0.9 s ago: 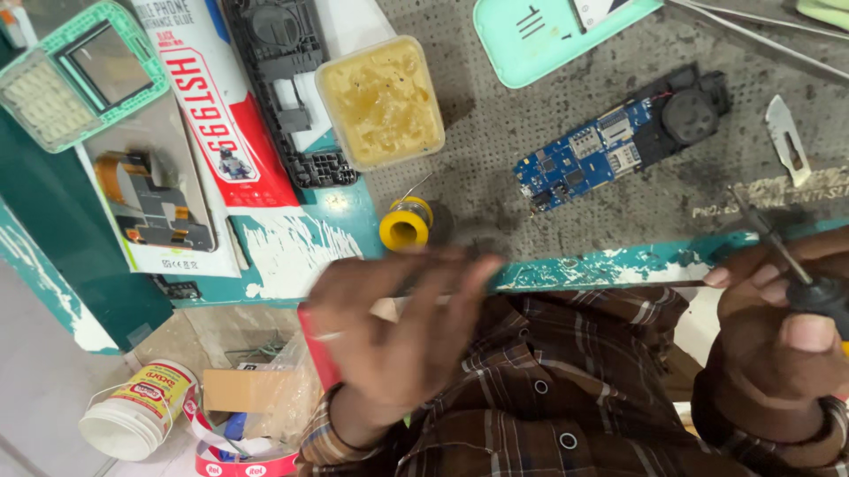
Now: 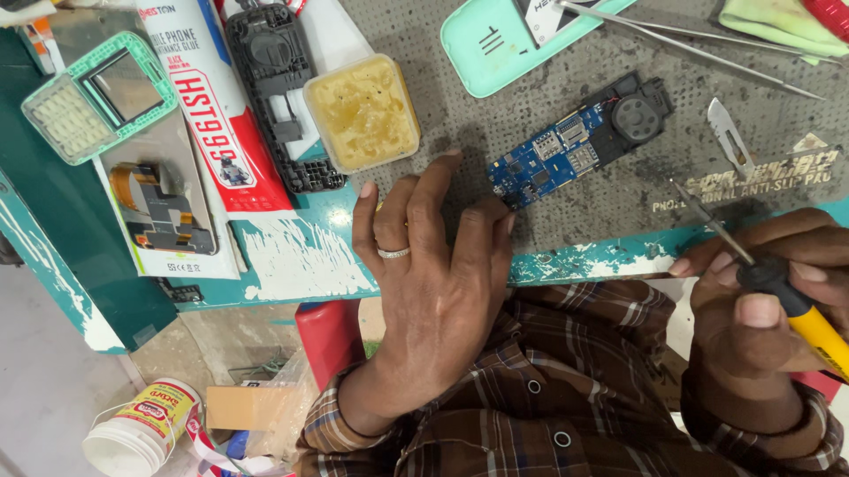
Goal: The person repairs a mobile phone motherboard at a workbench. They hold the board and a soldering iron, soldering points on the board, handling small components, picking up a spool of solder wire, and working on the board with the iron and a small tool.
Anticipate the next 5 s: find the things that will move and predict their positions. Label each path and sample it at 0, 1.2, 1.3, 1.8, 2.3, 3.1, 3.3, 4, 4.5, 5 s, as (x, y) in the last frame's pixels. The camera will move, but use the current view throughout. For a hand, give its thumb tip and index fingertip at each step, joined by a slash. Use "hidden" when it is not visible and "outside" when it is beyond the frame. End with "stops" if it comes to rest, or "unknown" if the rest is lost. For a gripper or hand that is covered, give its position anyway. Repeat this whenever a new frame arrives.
blue phone motherboard with black speaker: (578, 143) (696, 207) (674, 202) (594, 234) stops
yellow-handled soldering iron: (772, 281) outside outside outside outside outside outside hidden hidden hidden
steel scalpel blade: (730, 138) (730, 138) (730, 138) (730, 138) (715, 175) (685, 186) stops
left hand: (506, 221)/(488, 211) (651, 239)/(777, 208) (630, 217)/(765, 179) (607, 303)/(599, 246) (629, 395)/(624, 365) (694, 372)/(684, 356) (663, 430)/(686, 407) (627, 422)/(623, 398) (604, 382)/(592, 360) (584, 362)/(575, 339)
right hand: (750, 304)/(774, 263) outside outside (744, 202)/(815, 205) (754, 238)/(792, 232) outside outside outside outside outside

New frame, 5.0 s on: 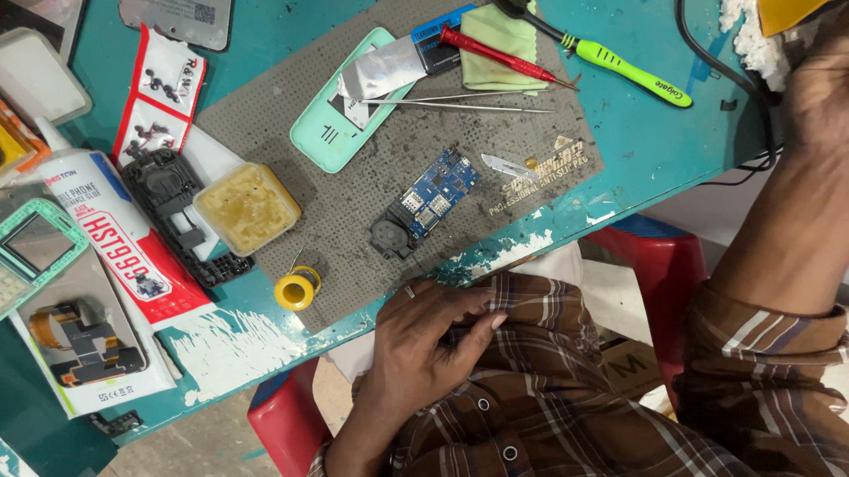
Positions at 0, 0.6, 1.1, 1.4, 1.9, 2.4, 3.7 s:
steel scalpel blade: (508, 167) (508, 167) (508, 167) (524, 151) (525, 149) (509, 150) (483, 307)
left hand: (498, 318)/(483, 301) (495, 322)/(479, 302) (505, 366)/(496, 344) (497, 360)/(491, 333) (497, 343)/(486, 322) (501, 345)/(488, 324) (457, 322)/(417, 315)
right hand: (782, 29)/(791, 28) (758, 36)/(773, 33) (548, 160)/(569, 154) (550, 149)/(569, 145) (548, 153)/(561, 148) (526, 157)/(532, 147) (518, 342)/(510, 239)

